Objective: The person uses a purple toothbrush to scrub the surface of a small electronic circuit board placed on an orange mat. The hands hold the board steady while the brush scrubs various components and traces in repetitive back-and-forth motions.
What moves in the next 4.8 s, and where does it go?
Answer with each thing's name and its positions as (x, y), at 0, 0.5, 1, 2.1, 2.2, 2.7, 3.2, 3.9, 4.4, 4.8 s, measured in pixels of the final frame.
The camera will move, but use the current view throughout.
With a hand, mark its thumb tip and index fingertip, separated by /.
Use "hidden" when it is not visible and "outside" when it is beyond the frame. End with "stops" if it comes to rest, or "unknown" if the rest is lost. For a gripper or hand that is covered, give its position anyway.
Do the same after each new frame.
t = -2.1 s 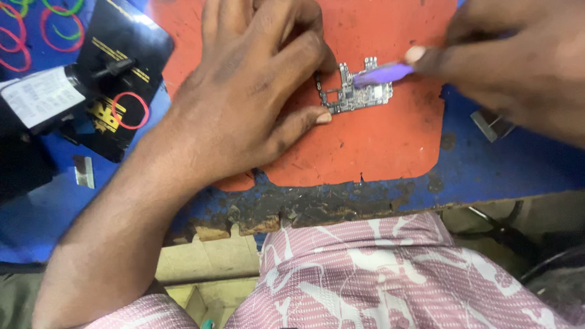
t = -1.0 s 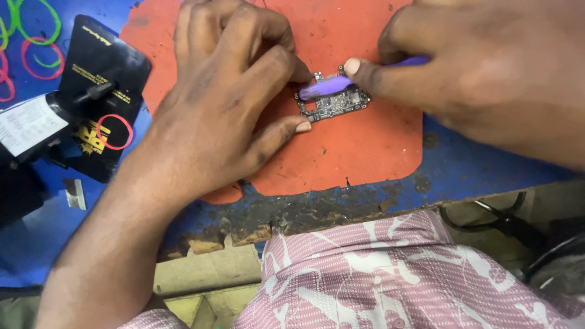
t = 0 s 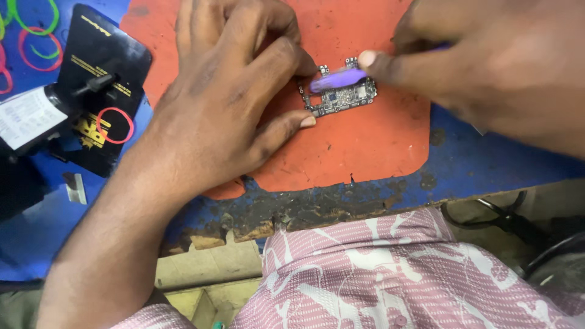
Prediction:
purple toothbrush: (351, 76) (395, 72) (354, 96) (378, 70) (378, 70) (353, 76) (386, 66) (372, 64) (353, 69) (371, 69)
left hand: (307, 126)/(303, 73) (306, 124)/(298, 75) (303, 125)/(295, 76) (299, 102)/(300, 73) stops
right hand: (429, 81)/(393, 69) (421, 63)/(398, 59) (439, 99)/(397, 84) (423, 82)/(396, 71) (423, 77)/(389, 62) (431, 84)/(394, 64) (422, 56)/(393, 53) (415, 68)/(400, 61) (423, 76)/(396, 67) (422, 75)/(394, 64)

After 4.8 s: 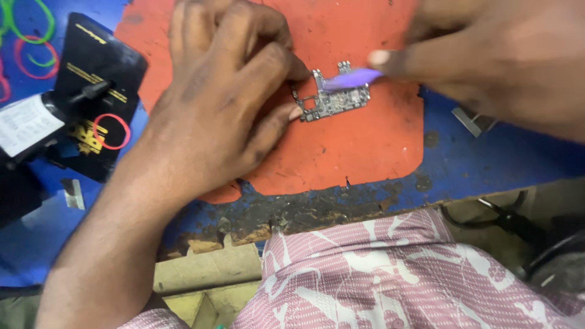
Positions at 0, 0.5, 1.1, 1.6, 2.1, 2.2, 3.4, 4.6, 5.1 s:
purple toothbrush: (362, 77) (369, 72) (379, 88) (352, 107) (374, 103) (357, 105) (367, 76) (339, 87) (380, 83)
left hand: (294, 113)/(293, 78) (294, 113)/(287, 83) (290, 113)/(286, 80) (276, 96)/(287, 86) (269, 92)/(284, 82) (268, 94)/(283, 84) (297, 129)/(287, 82) (296, 131)/(288, 80) (290, 133)/(287, 82)
right hand: (412, 83)/(384, 72) (412, 74)/(387, 65) (406, 82)/(389, 75) (439, 111)/(393, 94) (435, 110)/(377, 92) (441, 110)/(381, 94) (395, 77)/(379, 70) (409, 92)/(384, 81) (410, 78)/(389, 63)

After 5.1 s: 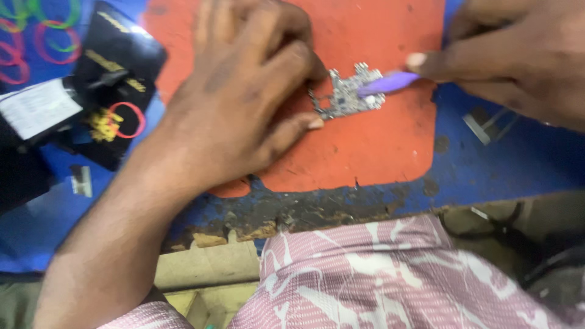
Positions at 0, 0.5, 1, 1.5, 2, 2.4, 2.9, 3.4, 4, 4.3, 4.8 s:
purple toothbrush: (399, 81) (365, 88) (394, 80) (354, 88) (398, 75) (375, 74) (370, 78) (388, 77) (392, 74) (362, 81) (386, 91)
left hand: (308, 125)/(312, 72) (313, 122)/(317, 71) (317, 126)/(321, 75) (316, 128)/(319, 74) (315, 126)/(320, 75) (318, 119)/(313, 79) (320, 123)/(317, 71) (313, 124)/(318, 73) (313, 120)/(317, 70) (314, 128)/(313, 75) (316, 125)/(320, 75)
right hand: (429, 77)/(409, 62) (424, 87)/(401, 79) (431, 76)/(409, 71) (415, 97)/(403, 85) (419, 70)/(403, 63) (425, 80)/(397, 66) (434, 88)/(402, 78) (424, 78)/(403, 73) (428, 69)/(406, 66) (442, 92)/(405, 71) (449, 102)/(401, 88)

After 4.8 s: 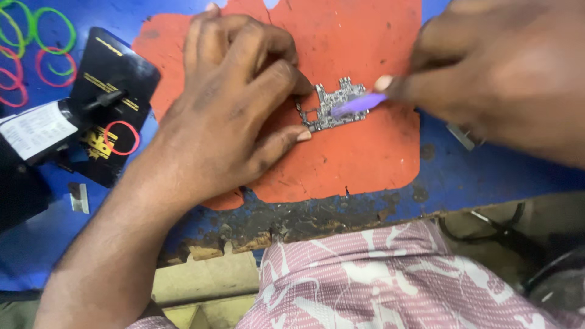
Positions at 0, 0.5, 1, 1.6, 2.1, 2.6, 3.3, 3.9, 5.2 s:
purple toothbrush: (368, 101) (351, 112) (360, 113) (357, 112) (373, 107) (340, 117) (344, 118) (344, 115) (365, 111)
left hand: (301, 138)/(300, 91) (304, 124)/(299, 92) (298, 116)/(296, 95) (298, 115)/(296, 94) (297, 116)/(295, 97) (286, 109)/(294, 99) (281, 108)/(294, 99) (275, 108)/(293, 96) (273, 112)/(291, 99)
right hand: (429, 110)/(382, 98) (442, 113)/(387, 94) (431, 118)/(376, 98) (446, 112)/(388, 102) (426, 115)/(377, 103) (417, 128)/(380, 118) (442, 122)/(382, 114) (434, 122)/(377, 109) (430, 116)/(375, 106)

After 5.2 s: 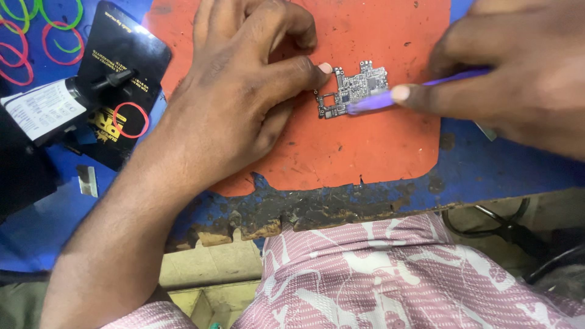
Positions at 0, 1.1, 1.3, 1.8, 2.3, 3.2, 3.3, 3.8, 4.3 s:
purple toothbrush: (383, 100) (380, 100) (364, 102) (385, 98) (345, 107) (389, 99) (370, 101) (341, 110) (389, 94)
right hand: (452, 106)/(395, 94) (447, 111)/(398, 93) (459, 111)/(398, 100) (447, 114)/(391, 97) (425, 122)/(393, 116) (455, 111)/(397, 94) (445, 113)/(390, 98) (431, 119)/(380, 107) (448, 107)/(398, 91)

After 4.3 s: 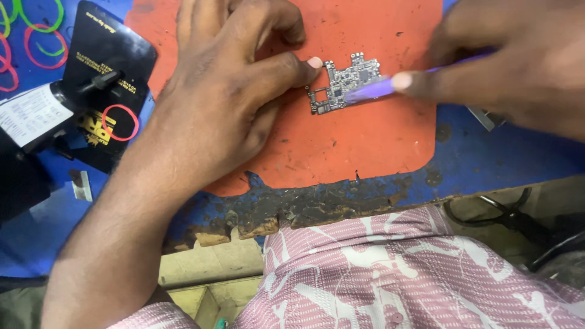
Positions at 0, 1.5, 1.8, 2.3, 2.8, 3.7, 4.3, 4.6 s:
purple toothbrush: (383, 88) (370, 75) (385, 72) (350, 80) (382, 74) (353, 87) (339, 89) (351, 86)
right hand: (443, 100)/(391, 85) (445, 85)/(399, 74) (453, 81)/(405, 67) (457, 93)/(397, 77) (445, 83)/(395, 68) (448, 105)/(395, 89) (432, 100)/(392, 94) (442, 105)/(391, 84)

